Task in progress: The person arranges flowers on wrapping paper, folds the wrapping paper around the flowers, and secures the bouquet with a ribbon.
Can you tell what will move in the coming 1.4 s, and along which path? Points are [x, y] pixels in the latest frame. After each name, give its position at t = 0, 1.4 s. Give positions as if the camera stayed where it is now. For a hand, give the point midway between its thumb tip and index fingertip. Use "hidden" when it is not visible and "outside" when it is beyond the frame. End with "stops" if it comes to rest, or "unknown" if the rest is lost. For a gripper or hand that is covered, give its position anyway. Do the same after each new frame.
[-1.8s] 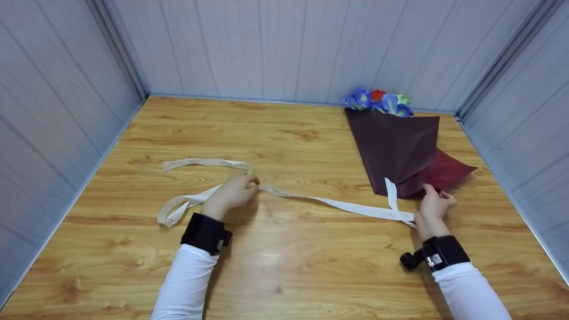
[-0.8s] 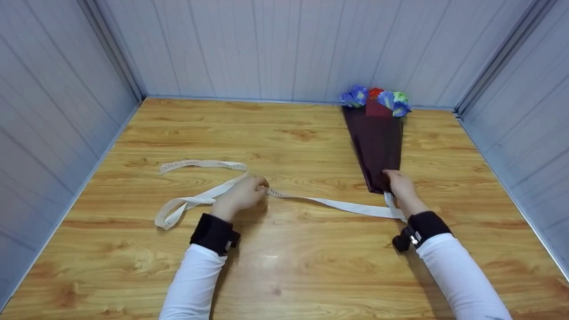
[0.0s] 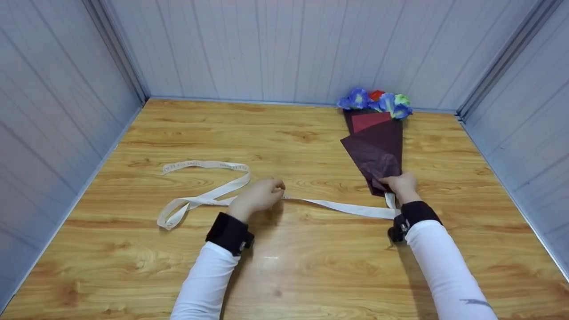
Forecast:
flower bouquet in maroon wrapping paper: [376, 143] [375, 129]
white printed ribbon: [284, 197] [270, 195]
left hand: [282, 189] [373, 203]
right hand: [387, 175] [380, 156]

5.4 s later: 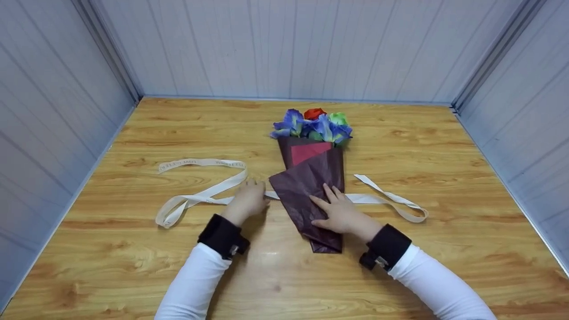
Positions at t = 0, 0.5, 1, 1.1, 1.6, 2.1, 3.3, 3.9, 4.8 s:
white printed ribbon: [269, 194] [259, 197] [259, 193] [260, 198] [295, 175] [334, 167] [334, 171] [336, 178] [338, 180]
left hand: [265, 194] [241, 202] [238, 197] [242, 198] [294, 178] [331, 165] [334, 172] [339, 181] [342, 181]

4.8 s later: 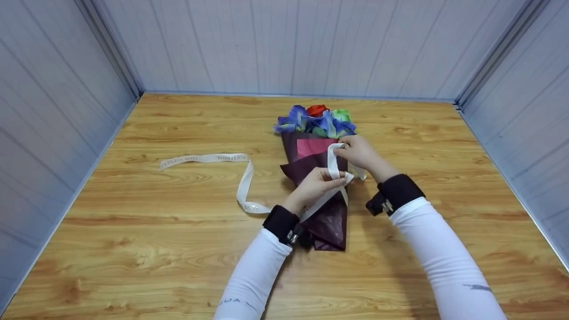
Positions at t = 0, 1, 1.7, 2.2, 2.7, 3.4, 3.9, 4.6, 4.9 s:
left hand: [345, 179] [338, 175] [338, 181] [323, 188] [331, 186] [333, 192] [327, 190] [331, 185] [329, 174]
right hand: [334, 150] [336, 180] [331, 175] [339, 173] stops

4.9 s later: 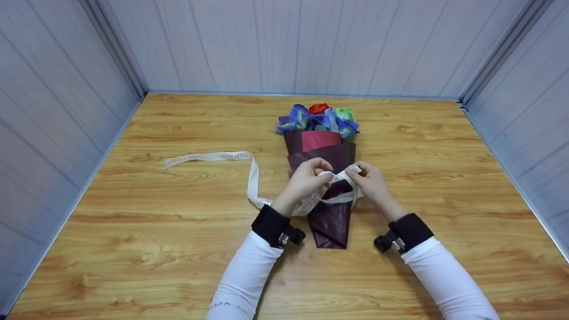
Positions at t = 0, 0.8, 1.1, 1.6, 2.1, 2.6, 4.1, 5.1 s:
left hand: [330, 172] [319, 166] [320, 168] [315, 167] [313, 166] [310, 165] [289, 175] [299, 181]
right hand: [343, 171] [354, 170] [356, 171] [354, 170] [352, 174] [364, 176] [384, 166] [398, 161]

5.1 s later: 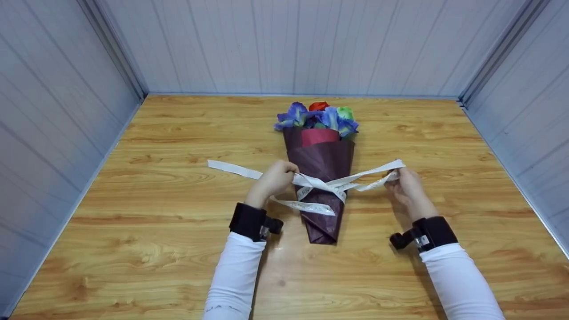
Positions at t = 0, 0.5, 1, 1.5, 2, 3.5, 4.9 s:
left hand: [291, 177] [294, 178] [300, 186] [299, 190] [305, 189] [317, 191] [313, 190]
right hand: [392, 164] [402, 163] [415, 158] [409, 165] unknown

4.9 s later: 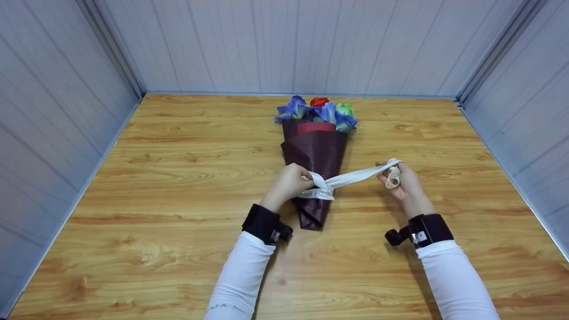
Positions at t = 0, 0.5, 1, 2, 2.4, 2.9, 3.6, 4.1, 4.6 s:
left hand: [309, 182] [307, 181] [310, 180] [310, 180] [314, 182] [311, 183] [295, 185] [291, 186] [272, 182]

